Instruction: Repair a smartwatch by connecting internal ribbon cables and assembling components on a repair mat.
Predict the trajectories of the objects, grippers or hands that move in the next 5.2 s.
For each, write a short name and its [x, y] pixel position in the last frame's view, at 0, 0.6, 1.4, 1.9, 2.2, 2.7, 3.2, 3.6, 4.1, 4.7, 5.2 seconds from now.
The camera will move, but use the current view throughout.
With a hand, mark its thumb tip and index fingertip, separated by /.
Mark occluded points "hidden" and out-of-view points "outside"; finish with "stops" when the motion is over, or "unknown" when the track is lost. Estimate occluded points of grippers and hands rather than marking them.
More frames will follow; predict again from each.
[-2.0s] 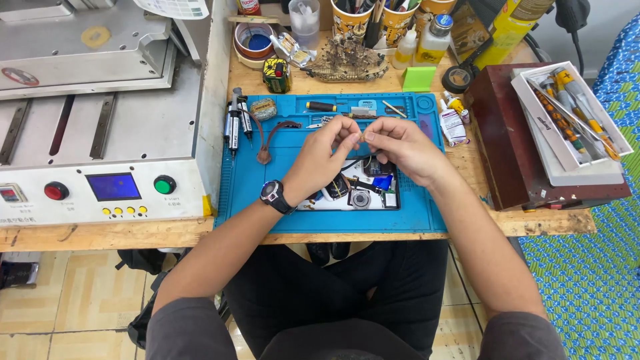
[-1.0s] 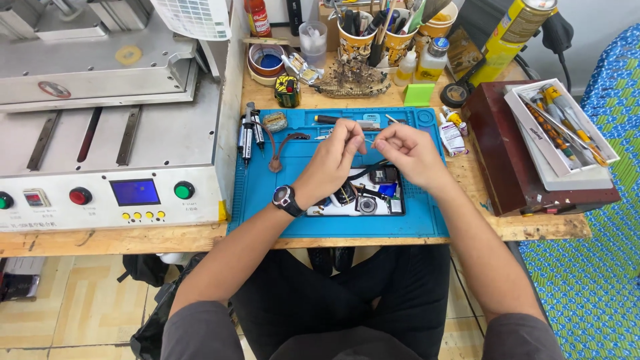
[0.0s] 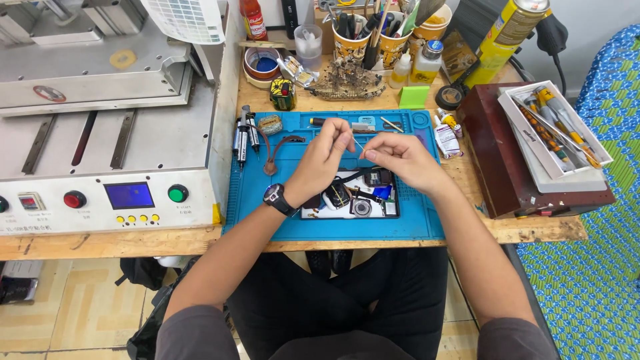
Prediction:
thin pale wire: [359, 146] [361, 145] [360, 133] [359, 126] [359, 120] [348, 131] [347, 131] hidden hidden hidden [355, 132]
black cord: [350, 177] [352, 164] [358, 162] [360, 156] [357, 151] [354, 153] [354, 154] [355, 155] [348, 169] [352, 163] [354, 156]
left hand: [345, 133]/[350, 137] [357, 142]/[358, 142] [347, 130]/[350, 125] [355, 133]/[357, 128] [352, 125]/[355, 120] [347, 135]/[347, 134] [345, 134]/[348, 135] [346, 135]/[348, 135] [345, 132]/[355, 136] [354, 143]/[353, 134] [348, 138]/[355, 132]
right hand: [365, 151]/[358, 150] [367, 148]/[360, 150] [352, 132]/[337, 116] [359, 130]/[348, 119] [360, 128]/[354, 114] [350, 132]/[346, 129] [352, 132]/[349, 130] [351, 132]/[349, 128] [349, 143]/[344, 142] [350, 146]/[344, 143] [356, 130]/[356, 133]

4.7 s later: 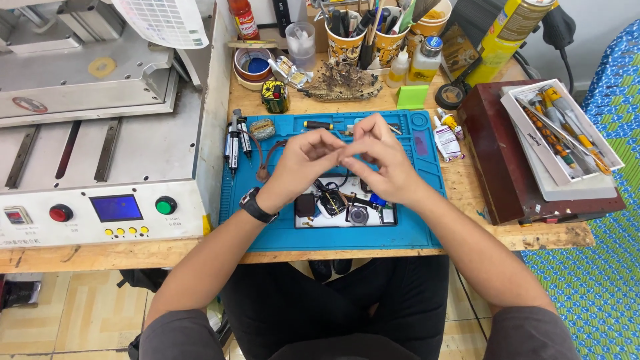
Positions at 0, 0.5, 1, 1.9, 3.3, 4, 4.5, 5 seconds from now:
left hand: [349, 154]/[348, 144] [342, 150]/[349, 144] [344, 153]/[347, 152] [341, 144]/[340, 141] [336, 139]/[340, 138] [343, 146]/[344, 148] stops
right hand: [344, 159]/[337, 156] [351, 141]/[350, 144] [350, 153]/[353, 156] [347, 141]/[345, 141] [347, 144]/[342, 139] [350, 149]/[346, 141] stops

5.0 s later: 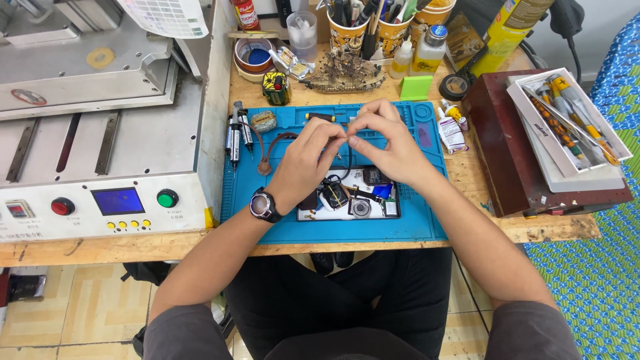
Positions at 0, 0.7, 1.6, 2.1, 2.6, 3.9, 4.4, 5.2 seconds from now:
left hand: [343, 138]/[345, 137] [343, 137]/[346, 139] [342, 137]/[345, 137] [340, 136]/[344, 136] [337, 135]/[342, 135] [351, 147]/[349, 114] [346, 141]/[353, 131] [343, 137]/[346, 132]
right hand: [349, 139]/[348, 133] [352, 145]/[345, 138] [351, 137]/[349, 131] [349, 137]/[349, 131] [351, 138]/[344, 138] [356, 135]/[349, 140] [352, 139]/[349, 148] [361, 130]/[358, 141]

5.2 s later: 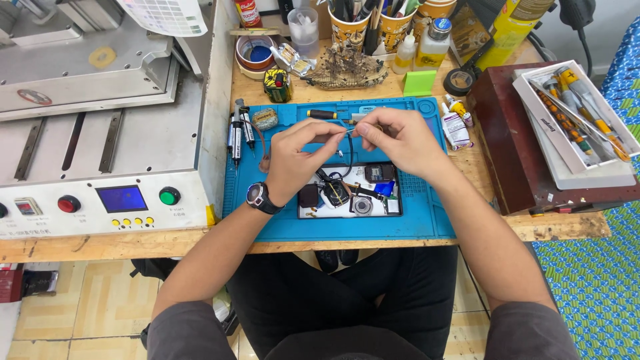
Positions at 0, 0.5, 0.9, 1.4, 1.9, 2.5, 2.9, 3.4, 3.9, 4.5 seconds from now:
right hand: [360, 126]/[357, 137] [366, 116]/[364, 129] [369, 110]/[366, 121] [355, 127]/[352, 135] [358, 125]/[347, 115] [361, 128]/[354, 120] [361, 128]/[354, 120] [362, 122]/[350, 124] [351, 133]/[347, 144] [350, 132]/[347, 145]

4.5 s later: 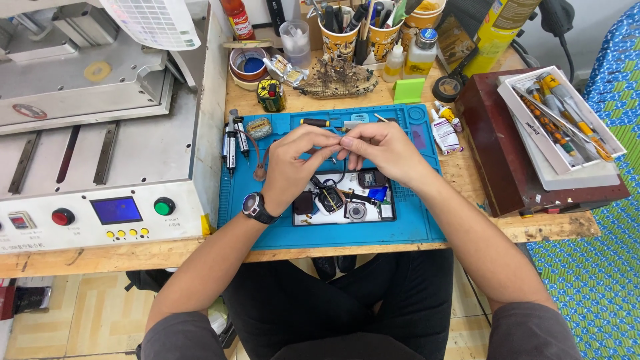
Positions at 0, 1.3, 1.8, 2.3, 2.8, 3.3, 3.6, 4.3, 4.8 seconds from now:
thin pale wire: [340, 143] [340, 141] [340, 142] [339, 142] [339, 140] [341, 137] [342, 135] [346, 131] [352, 122]
left hand: [337, 146]/[341, 139] [334, 143]/[339, 134] [335, 144]/[341, 136] [335, 144]/[340, 140] [347, 154]/[337, 129] [338, 147]/[336, 134] [339, 149]/[345, 130] [325, 141]/[311, 142] [318, 137]/[299, 149]
right hand: [342, 140]/[339, 152] [345, 138]/[341, 144] [343, 142]/[340, 152] [342, 142]/[339, 149] [346, 136]/[341, 146] [344, 146]/[337, 129] [341, 138]/[334, 139] [363, 119]/[362, 125] [378, 101]/[377, 108]

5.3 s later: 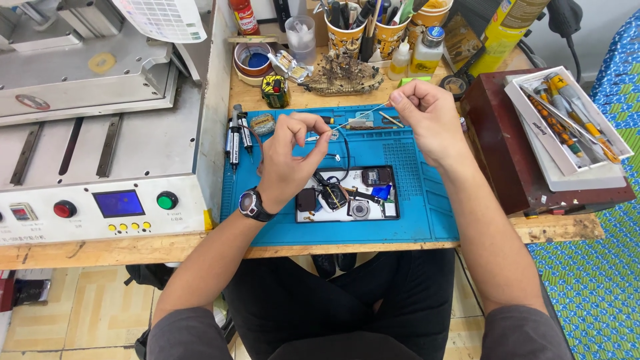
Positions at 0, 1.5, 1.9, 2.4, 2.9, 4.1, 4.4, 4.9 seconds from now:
thin pale wire: [360, 116] [346, 140] [343, 140] [334, 158] hidden hidden hidden [343, 140]
black cord: [348, 153] [346, 164] [344, 166] [341, 130] hidden [345, 168] stops
left hand: [324, 133]/[301, 146] [339, 140]/[323, 130] [337, 136]/[321, 125] [325, 121]/[331, 123] [339, 132]/[350, 170] [339, 142]/[345, 136] [339, 136]/[346, 135] [338, 139]/[338, 136]
right hand: [391, 92]/[390, 101] [350, 148]/[346, 128] [349, 146]/[344, 137] [346, 152]/[340, 143] [344, 153]/[339, 153] [351, 133]/[346, 133] [349, 139]/[343, 136] [348, 140]/[343, 138]

